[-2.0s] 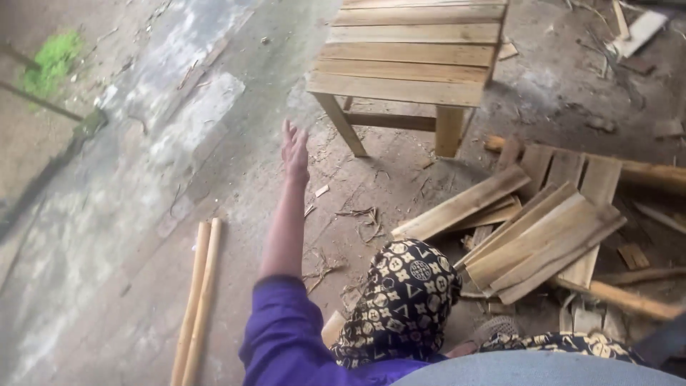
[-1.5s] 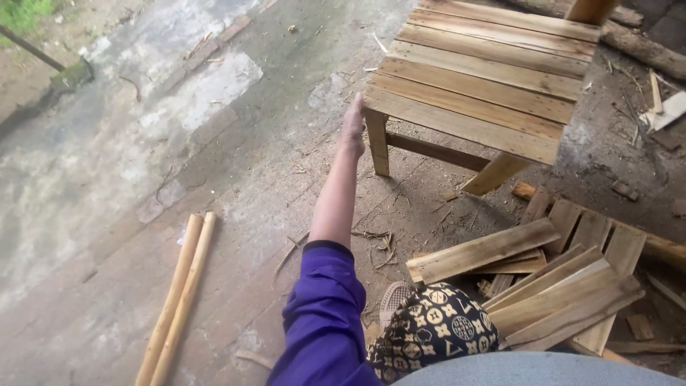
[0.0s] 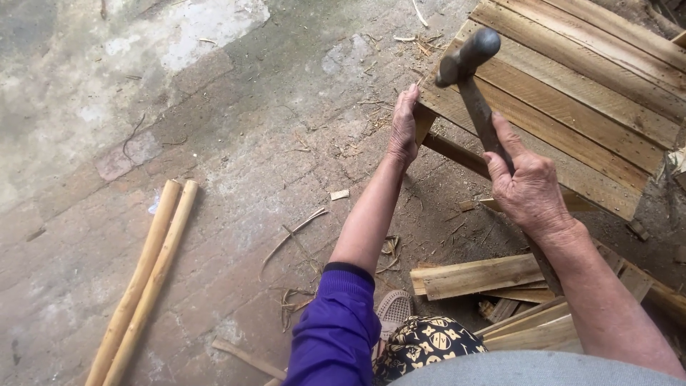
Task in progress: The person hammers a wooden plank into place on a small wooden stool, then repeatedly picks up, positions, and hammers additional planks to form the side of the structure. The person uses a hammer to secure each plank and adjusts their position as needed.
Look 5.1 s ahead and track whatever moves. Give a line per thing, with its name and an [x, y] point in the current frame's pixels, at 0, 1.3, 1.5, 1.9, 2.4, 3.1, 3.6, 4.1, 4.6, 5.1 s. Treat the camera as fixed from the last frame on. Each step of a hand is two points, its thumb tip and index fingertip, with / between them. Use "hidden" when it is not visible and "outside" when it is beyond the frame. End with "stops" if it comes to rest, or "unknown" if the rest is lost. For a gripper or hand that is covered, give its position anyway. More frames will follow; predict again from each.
hammer with wooden handle: [493, 139] [477, 132] [486, 134] [581, 257] [568, 365] [558, 371] [550, 368] stops
long tan wooden plank: [488, 276] [488, 276] [488, 276] [488, 276] [488, 276] [503, 262] [501, 268] [607, 271] [666, 284] [653, 204]
left hand: [407, 87]/[415, 96] [412, 89]/[419, 97] [413, 86]/[416, 81] [412, 89]/[407, 83] [452, 250]/[443, 226] [451, 290]/[460, 275] [468, 295]/[469, 280] [498, 297]/[502, 275] [501, 304]/[532, 267] [512, 233]/[530, 201]
right hand: [491, 155]/[496, 114] [472, 145]/[479, 100] [481, 148]/[492, 99] [567, 265]/[584, 243] [560, 350]/[564, 354] [547, 356]/[564, 364] [491, 280]/[494, 274] [556, 293]/[577, 290] [600, 297]/[647, 274] [589, 226]/[603, 224]

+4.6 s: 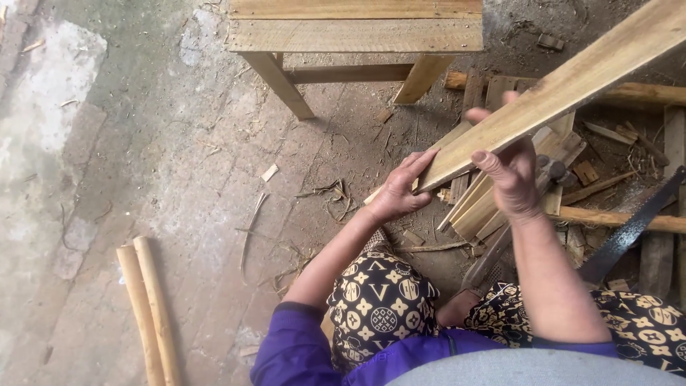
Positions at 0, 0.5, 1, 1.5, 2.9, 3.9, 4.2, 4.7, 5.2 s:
long tan wooden plank: [547, 96] [514, 23] [506, 41] [500, 14] [460, 31] [456, 30] [425, 32] [412, 33] [419, 22]
left hand: [427, 197]/[434, 149] [413, 125]/[411, 86] [411, 97]/[411, 53] [431, 77]/[427, 59] [432, 81]/[420, 74] [438, 78]/[432, 78] [431, 84]/[417, 77] [426, 88]/[413, 84] [431, 82]/[415, 82]
right hand: [469, 150]/[505, 103] [451, 84]/[461, 75] [446, 74]/[455, 65] [446, 63]/[467, 50] [433, 81]/[437, 76] [448, 84]/[455, 65] [495, 171]/[507, 167] [445, 203]/[474, 180] [463, 200]/[483, 177]

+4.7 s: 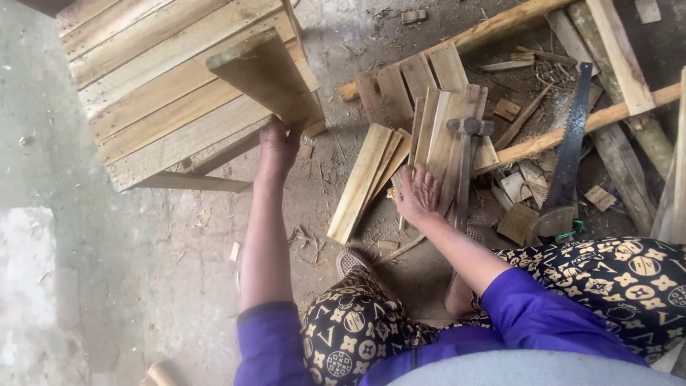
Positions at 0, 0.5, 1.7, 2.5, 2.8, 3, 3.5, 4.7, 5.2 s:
long tan wooden plank: [273, 80] [269, 71] [283, 75] [290, 79] [293, 82] [289, 79] [273, 78] [275, 73] [281, 70]
thin weathered wooden slat: [414, 150] [421, 154] [422, 159] [419, 159] [414, 164] stops
left hand: [305, 121]/[293, 124] [303, 116]/[290, 123] [302, 120]/[291, 118] [299, 118]/[279, 106] [298, 119]/[277, 111] [297, 119]/[277, 110] [295, 119]/[282, 113] stops
right hand: [393, 200]/[405, 168] [409, 189]/[412, 161] [409, 190]/[411, 161] [410, 172]/[416, 145] [314, 118]/[313, 84] [291, 95]/[295, 78] [270, 99]/[280, 91] [282, 111]/[302, 74] [294, 117]/[315, 90]

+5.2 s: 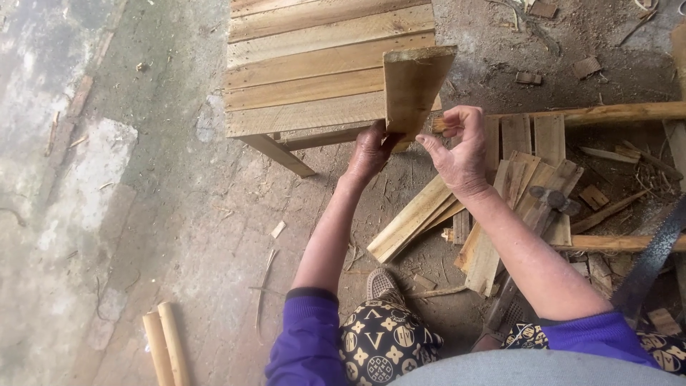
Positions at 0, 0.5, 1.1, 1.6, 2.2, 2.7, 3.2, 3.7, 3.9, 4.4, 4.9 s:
long tan wooden plank: [413, 88] [407, 88] [384, 99] [394, 95] [416, 83] [407, 78] [382, 121] [362, 158] [347, 152] [258, 103] [233, 105]
left hand: [402, 134]/[396, 130] [404, 135]/[397, 131] [401, 139]/[392, 137] [403, 138]/[390, 138] [404, 135]/[390, 116] [389, 154]/[380, 140] [360, 229]/[360, 211] [309, 264]/[330, 242] [302, 269]/[314, 248] [273, 191]/[266, 178] [265, 154]/[252, 140]
right hand: [417, 133]/[448, 117] [422, 107]/[430, 96] [416, 146]/[421, 121] [405, 135]/[414, 118] [409, 127]/[419, 122] [399, 153]/[411, 152] [376, 202]/[383, 197] [366, 196]/[369, 187] [355, 183]/[362, 170] [258, 163]/[246, 150] [229, 135]/[220, 132]

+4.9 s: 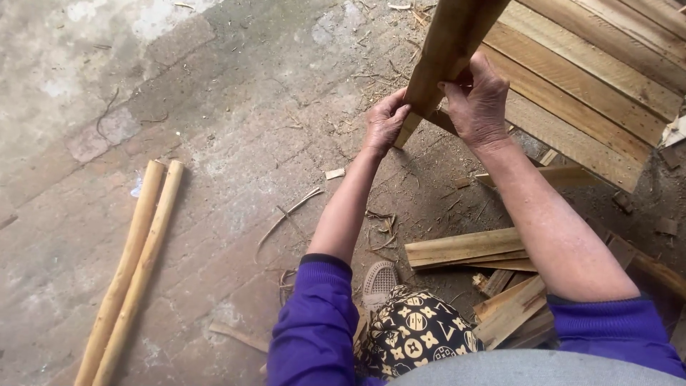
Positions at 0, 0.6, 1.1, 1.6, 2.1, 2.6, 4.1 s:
long tan wooden plank: [450, 48] [463, 27] [471, 22] [503, 96] [627, 288] [548, 299] [538, 307]
pale whitish wooden plank: hidden hidden hidden hidden hidden [473, 250] [511, 284]
left hand: [408, 108]/[409, 88] [421, 103]/[417, 73] [442, 110]/[424, 59] [429, 160]/[400, 123] [422, 265]/[443, 238] [433, 267]/[434, 253] [446, 272]/[445, 266]
right hand: [443, 77]/[451, 70] [438, 82]/[456, 77] [436, 83]/[454, 76] [496, 118]/[508, 122] [594, 305]/[606, 308] [544, 306]/[559, 310] [501, 298]/[512, 297]

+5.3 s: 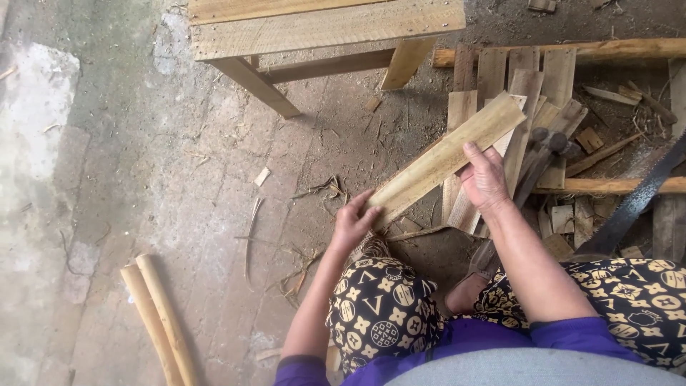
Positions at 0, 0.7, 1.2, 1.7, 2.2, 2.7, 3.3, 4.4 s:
short yellowish wooden plank: [445, 159] [462, 117] [278, 39] [221, 5] outside [345, 33] [531, 168] [502, 147]
orange-brown wooden plank: [408, 176] [408, 176] [408, 176] [408, 176] [408, 176] [408, 176] [428, 162] [450, 170]
left hand: [387, 211]/[378, 190] [373, 213]/[389, 192] [300, 144]/[254, 115] [252, 86]/[214, 63] [257, 79]/[229, 69] [322, 144]/[269, 122] [399, 209]/[393, 176] [423, 212]/[415, 190]
right hand: [470, 147]/[472, 137] [476, 115]/[470, 103] [223, 72]/[227, 63] [159, 36]/[166, 27] [154, 33]/[166, 28] [315, 59]/[325, 69] [555, 134]/[564, 139] [482, 176]/[513, 156]

